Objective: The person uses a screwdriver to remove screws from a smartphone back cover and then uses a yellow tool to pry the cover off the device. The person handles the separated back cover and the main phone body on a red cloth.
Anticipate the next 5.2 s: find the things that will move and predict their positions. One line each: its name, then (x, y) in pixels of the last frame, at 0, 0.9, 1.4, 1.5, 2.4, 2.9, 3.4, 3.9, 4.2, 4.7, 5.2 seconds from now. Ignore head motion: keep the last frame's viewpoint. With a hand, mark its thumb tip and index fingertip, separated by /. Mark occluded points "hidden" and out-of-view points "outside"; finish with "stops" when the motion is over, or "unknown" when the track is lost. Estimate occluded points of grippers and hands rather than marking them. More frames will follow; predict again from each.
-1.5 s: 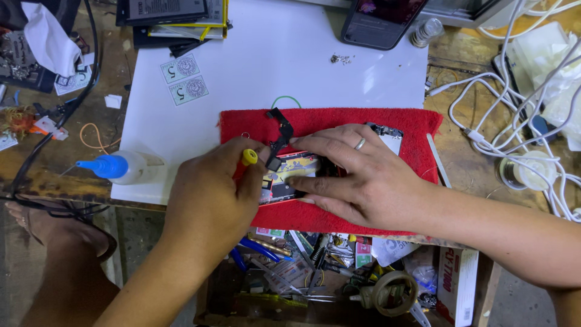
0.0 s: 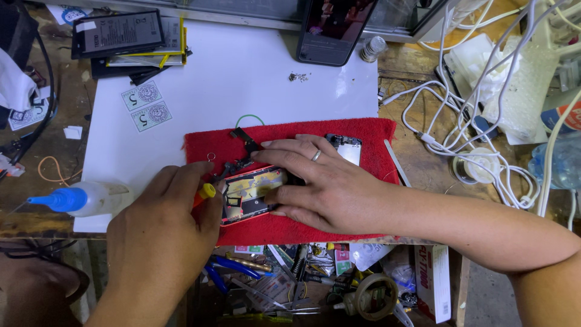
orange screwdriver with yellow cap: (204, 193) (236, 213) (259, 225) (260, 224) (241, 201) (244, 205) (259, 206) (286, 208) (286, 208) (281, 213) (290, 224)
open phone body with coral casing: (254, 193) (255, 193) (262, 194) (265, 192) stops
phone screen panel with silver backing: (345, 152) (345, 152) (345, 152) (345, 152) (332, 182) (332, 175) (333, 178) (337, 175) stops
left hand: (217, 199)/(204, 169) (232, 220)/(233, 195) (248, 224)/(264, 201) (248, 223)/(264, 200) (246, 204)/(246, 191) (262, 198)/(257, 189) (284, 198)/(281, 200) (311, 205)/(308, 211) (310, 206)/(307, 213) (323, 218)/(314, 215) (321, 210)/(315, 203)
right hand: (280, 221)/(275, 203) (285, 214)/(270, 196) (290, 165)/(280, 141) (290, 167)/(280, 142) (329, 184)/(320, 168) (328, 206)/(321, 193) (321, 218)/(322, 188) (324, 220)/(325, 199) (323, 221)/(325, 198) (327, 219)/(331, 203) (329, 222)/(333, 202)

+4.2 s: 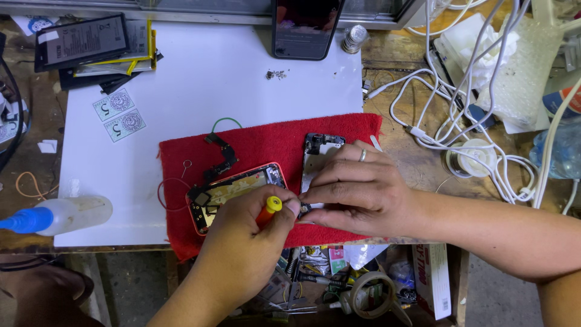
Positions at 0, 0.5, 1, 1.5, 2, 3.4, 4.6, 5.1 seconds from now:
orange screwdriver with yellow cap: (270, 208) (265, 213) (272, 225) (274, 226) (241, 213) (221, 212) (278, 253) (276, 234)
tiny black phone component: (304, 208) (305, 208) (306, 202) (306, 213) (309, 195) (307, 196) (306, 223) (316, 222)
left hand: (294, 205)/(293, 212) (308, 217)/(300, 214) (304, 210)/(298, 202) (297, 211)/(292, 207) (255, 201)/(249, 191) (228, 214)/(226, 193) (301, 236)/(295, 214) (317, 233)/(309, 229)
right hand: (307, 221)/(306, 197) (311, 219)/(313, 202) (313, 222)/(315, 201) (313, 225)/(309, 206) (313, 207)/(313, 188) (315, 205)/(313, 187) (319, 221)/(320, 210) (322, 233)/(328, 219)

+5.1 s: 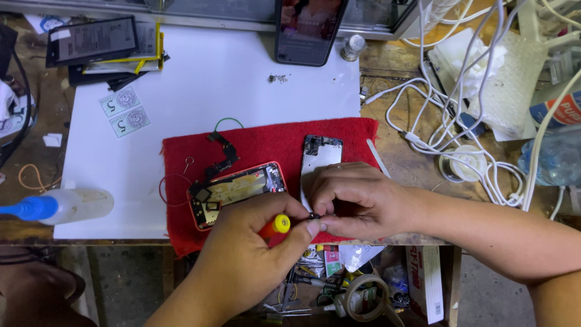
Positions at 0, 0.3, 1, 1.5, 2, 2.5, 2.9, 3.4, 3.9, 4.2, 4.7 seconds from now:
orange screwdriver with yellow cap: (276, 227) (275, 210) (268, 200) (229, 207) (135, 218) (277, 218) (290, 225) (295, 224) (296, 220) (292, 218) (282, 209)
tiny black phone component: (314, 216) (315, 208) (310, 192) (272, 193) (239, 194) stops
left hand: (315, 227)/(307, 223) (309, 215)/(303, 223) (300, 196)/(298, 205) (230, 209)/(228, 191) (198, 176)/(192, 179) (300, 220)/(262, 218) (316, 223)/(279, 243) (319, 224)/(289, 239) (317, 221)/(290, 232) (320, 219)/(280, 220) (304, 216)/(273, 213)
right hand: (320, 228)/(325, 215) (322, 220)/(324, 209) (323, 205)/(322, 198) (320, 187)/(313, 181) (319, 191)/(316, 182) (319, 199)/(318, 191) (316, 203)/(315, 195) (315, 205)/(316, 196) (316, 207)/(312, 195) (318, 211)/(306, 185) (315, 189)/(307, 149)

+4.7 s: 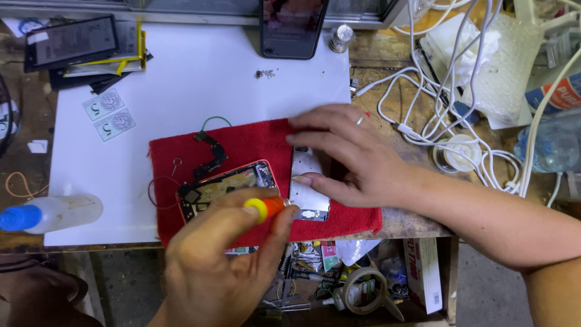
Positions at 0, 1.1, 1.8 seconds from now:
orange screwdriver with yellow cap: (266, 208) (297, 223) (323, 227)
left hand: (290, 214)/(256, 213) (315, 228)/(290, 223) (324, 251)/(325, 232)
right hand: (305, 184)/(295, 142) (299, 197)/(281, 137) (302, 194)/(284, 136)

